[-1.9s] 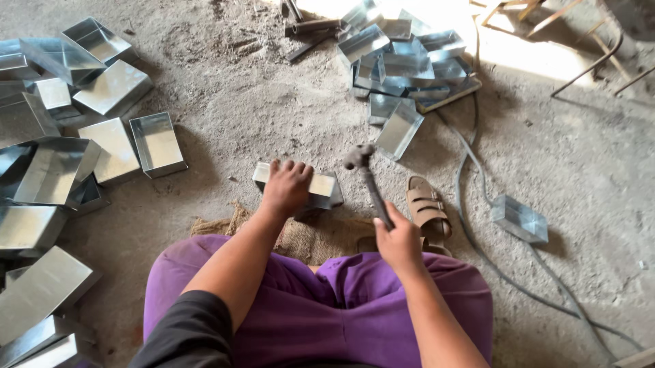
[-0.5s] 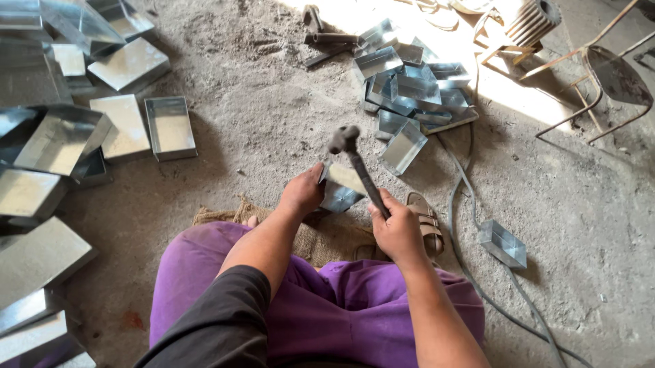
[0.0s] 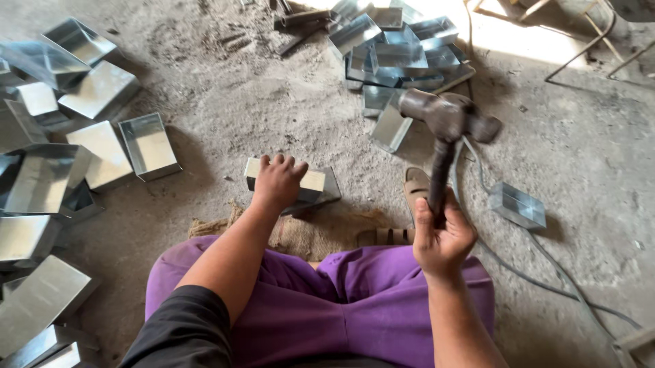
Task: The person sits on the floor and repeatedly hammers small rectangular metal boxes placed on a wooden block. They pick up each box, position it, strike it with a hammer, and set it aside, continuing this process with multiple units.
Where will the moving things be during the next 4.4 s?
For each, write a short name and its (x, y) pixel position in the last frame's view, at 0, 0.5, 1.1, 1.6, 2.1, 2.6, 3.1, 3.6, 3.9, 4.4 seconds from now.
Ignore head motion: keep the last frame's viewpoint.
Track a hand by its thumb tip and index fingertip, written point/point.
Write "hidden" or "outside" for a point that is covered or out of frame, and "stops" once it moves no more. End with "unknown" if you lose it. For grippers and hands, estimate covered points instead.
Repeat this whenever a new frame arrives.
ball-peen hammer: (443, 153) (371, 179) (359, 189) (340, 203) (337, 204) (369, 187) (335, 189) (346, 201) stops
rectangular sheet-metal box: (288, 181) (285, 186) (292, 193) (288, 189) (275, 185) (278, 199) (270, 198) (273, 185) (276, 184) (279, 184)
left hand: (294, 176)/(302, 167) (290, 181)/(299, 173) (307, 194)/(292, 167) (290, 218)/(289, 160) (278, 214)/(273, 159) (282, 199)/(261, 163) (273, 185)/(248, 178) (283, 208)/(270, 159) (298, 173)/(267, 157) (275, 200)/(289, 161)
right hand: (423, 204)/(427, 194) (374, 216)/(377, 205) (365, 218)/(371, 206) (356, 226)/(359, 211) (351, 229)/(354, 215) (371, 221)/(372, 209) (345, 221)/(350, 207) (349, 223)/(351, 219) stops

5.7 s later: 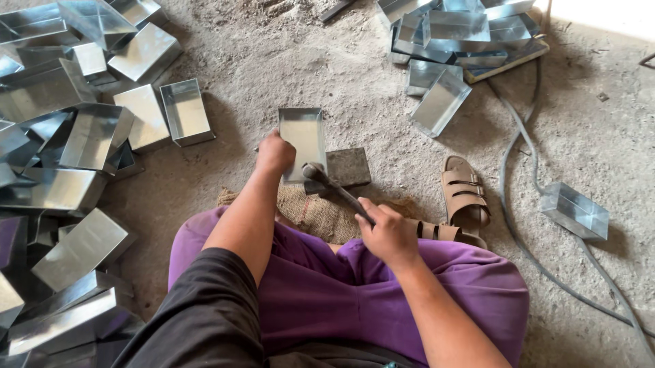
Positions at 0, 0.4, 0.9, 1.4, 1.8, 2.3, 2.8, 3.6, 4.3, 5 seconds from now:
ball-peen hammer: (339, 191) (366, 183) (388, 180) outside outside (391, 169) (412, 172) (626, 182) (423, 169) (403, 180)
rectangular sheet-metal box: (302, 144) (301, 149) (329, 148) (348, 153) (321, 155) (321, 152) (330, 166) (307, 172) (313, 178) (327, 181)
left hand: (283, 146)/(282, 137) (282, 147)/(282, 138) (305, 143)/(307, 128) (325, 150)/(324, 124) (334, 152)/(342, 144) (331, 155)/(339, 144) (345, 174)/(333, 137) (315, 177)/(300, 151) (319, 186)/(308, 136) (323, 160)/(324, 160)
right hand: (359, 216)/(361, 197) (376, 210)/(383, 193) (394, 212)/(400, 202) (621, 231)/(631, 190) (616, 247)/(627, 214) (397, 201)/(407, 193) (410, 203)/(409, 205) (539, 233)/(536, 211) (416, 198)/(418, 195) (402, 206)/(401, 209)

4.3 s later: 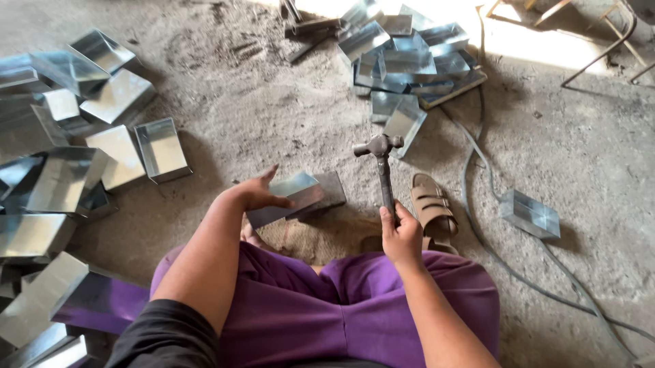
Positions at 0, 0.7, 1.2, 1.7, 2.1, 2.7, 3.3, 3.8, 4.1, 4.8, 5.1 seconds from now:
ball-peen hammer: (385, 178) (370, 191) (593, 175) (375, 138) (407, 163) (394, 175) (379, 184) (382, 192) (367, 190) (375, 200) (374, 200)
rectangular sheet-metal box: (285, 198) (298, 200) (331, 171) (328, 172) (290, 175) (299, 178) (293, 182) (281, 198) (286, 198) (295, 186) (294, 190)
left hand: (291, 205)/(276, 159) (293, 180)/(294, 180) (312, 170)/(312, 154) (308, 169)/(309, 153) (304, 173)/(314, 160) (312, 203)/(299, 151) (297, 209)/(290, 157) (285, 192)/(268, 177) (291, 209)/(279, 169) (310, 198)/(291, 160) (274, 185)/(270, 153)
right hand: (382, 206)/(384, 203) (372, 216)/(371, 218) (519, 192)/(499, 192) (377, 184)/(378, 172) (399, 203)/(403, 193) (396, 211)/(404, 197) (387, 214)/(391, 202) (376, 220)/(374, 217) (367, 218)/(366, 222) stops

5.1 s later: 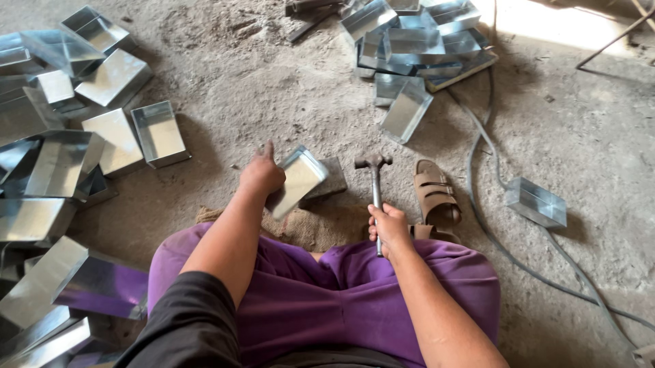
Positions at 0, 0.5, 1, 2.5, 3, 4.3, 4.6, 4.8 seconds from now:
ball-peen hammer: (376, 192) (375, 177) (334, 192) (341, 178) (444, 127) (354, 206) (348, 198) (354, 199)
rectangular sheet-metal box: (296, 181) (296, 159) (294, 159) (292, 198) (320, 165) (315, 195) (393, 108) (445, 28)
left hand: (276, 175)/(272, 142) (279, 152)/(274, 147) (278, 151)/(275, 149) (290, 186)/(279, 188) (295, 169)/(296, 147) (305, 189)/(303, 178) (353, 97)/(360, 105) (396, 44)/(396, 48)
right hand: (370, 208)/(370, 212) (379, 210)/(385, 195) (354, 219)/(355, 202) (351, 201)/(357, 192) (420, 191)/(419, 183) (354, 219)/(358, 219) stops

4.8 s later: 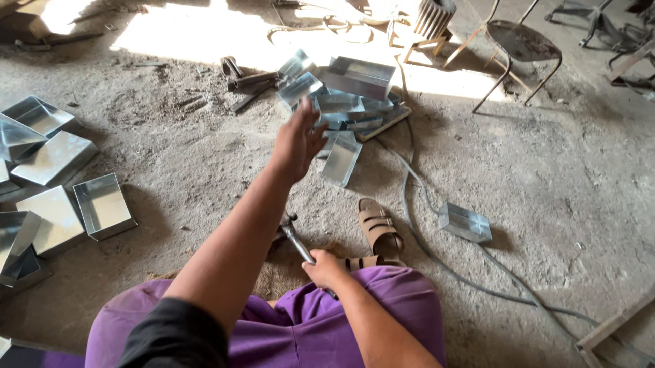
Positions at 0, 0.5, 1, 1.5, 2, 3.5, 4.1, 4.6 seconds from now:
ball-peen hammer: (298, 243) (300, 243) (315, 233) (309, 242) (347, 188) (264, 193) (305, 198) (306, 216)
rectangular sheet-metal box: (43, 357) (43, 357) (51, 360) (162, 219) (240, 222) (259, 216) (255, 219) (236, 217)
left hand: (304, 110)/(310, 113) (111, 323)/(79, 287) (103, 332)/(98, 318) (143, 219)/(150, 201) (240, 220)/(246, 208) (252, 212)/(250, 201) (249, 211)/(252, 201) (245, 218)/(253, 211)
right hand: (303, 265)/(308, 264) (305, 270)/(311, 263) (317, 257)/(322, 253) (313, 259)/(313, 259) (343, 232)/(347, 213) (293, 219)/(287, 196) (312, 233)/(314, 215) (320, 248)/(324, 232)

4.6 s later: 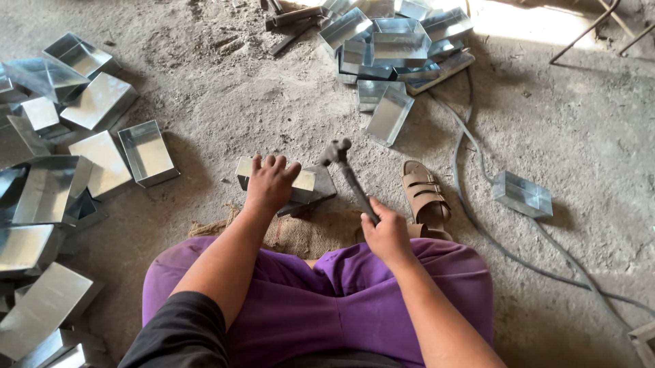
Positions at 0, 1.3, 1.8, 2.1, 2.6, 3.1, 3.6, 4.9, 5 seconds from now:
ball-peen hammer: (351, 179) (428, 163) (341, 183) (343, 191) (354, 191) (354, 192) (364, 169) (311, 152) (330, 145)
rectangular sheet-metal box: (277, 180) (272, 199) (266, 197) (271, 189) (272, 184) (285, 187) (275, 178) (309, 175) (309, 177)
left hand: (285, 176)/(294, 168) (279, 193)/(257, 167) (272, 188)/(246, 173) (282, 195)/(253, 154) (301, 175)/(274, 150) (266, 202)/(278, 157) (277, 179)/(285, 165) (288, 172)/(291, 151) (288, 174)/(292, 154)
right hand: (365, 214)/(370, 197) (404, 213)/(410, 199) (354, 219)/(357, 201) (352, 222)/(360, 203) (352, 216)/(351, 212) (352, 217)/(351, 212) (367, 204)/(370, 193) (338, 186)/(340, 167) (345, 187)/(348, 170)

